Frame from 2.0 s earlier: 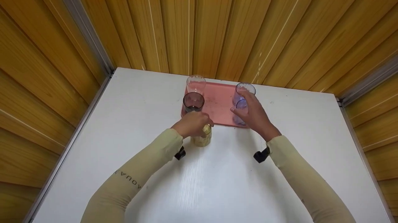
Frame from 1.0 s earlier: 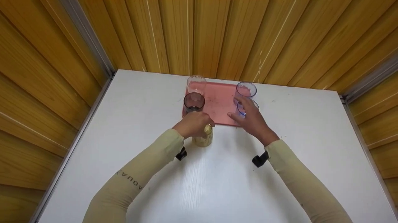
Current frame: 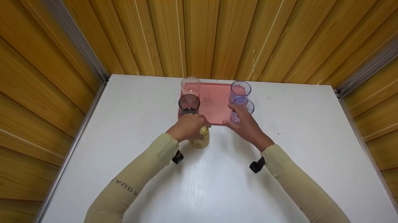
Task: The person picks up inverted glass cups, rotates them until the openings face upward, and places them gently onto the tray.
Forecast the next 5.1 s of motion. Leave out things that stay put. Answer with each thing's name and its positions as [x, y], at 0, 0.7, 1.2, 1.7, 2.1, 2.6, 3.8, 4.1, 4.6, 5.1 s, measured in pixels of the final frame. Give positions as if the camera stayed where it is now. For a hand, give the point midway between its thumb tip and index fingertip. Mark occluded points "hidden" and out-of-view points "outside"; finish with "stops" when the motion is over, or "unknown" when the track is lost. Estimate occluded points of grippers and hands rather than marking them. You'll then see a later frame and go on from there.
yellow glass cup: [200, 136] [203, 135] [207, 132] [210, 133] [212, 133] [215, 132] [218, 129] [217, 127] [218, 126] [220, 126]
left hand: [210, 136] [211, 133] [214, 130] [216, 129] [217, 129] [219, 131] [219, 130] [218, 129] [219, 127] [220, 126]
right hand: [228, 115] [222, 125] [219, 132] [216, 135] [217, 135] [219, 135] [225, 131] [229, 128] [233, 123] [235, 122]

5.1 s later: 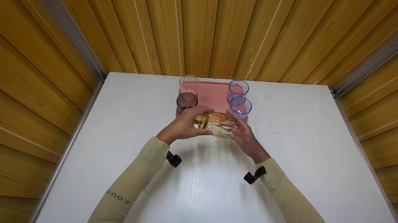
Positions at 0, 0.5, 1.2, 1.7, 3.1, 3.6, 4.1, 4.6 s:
yellow glass cup: [218, 124] [218, 125] [220, 127] [219, 128] [219, 129] [218, 122] [219, 117] [219, 114]
left hand: [217, 124] [217, 125] [213, 120] [206, 109] [198, 105] stops
right hand: [232, 120] [231, 122] [233, 124] [232, 126] [227, 127] [225, 122] [223, 117] [224, 114]

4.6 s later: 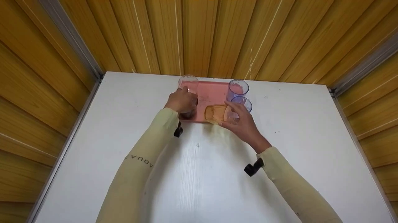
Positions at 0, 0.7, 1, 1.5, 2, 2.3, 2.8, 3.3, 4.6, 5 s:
yellow glass cup: [220, 114] [218, 112] [217, 112] [216, 112] [214, 112] [214, 111] stops
right hand: [225, 114] [222, 113] [220, 113] [216, 113] [213, 113] [213, 112] [212, 111] [211, 111] [209, 108] [210, 106]

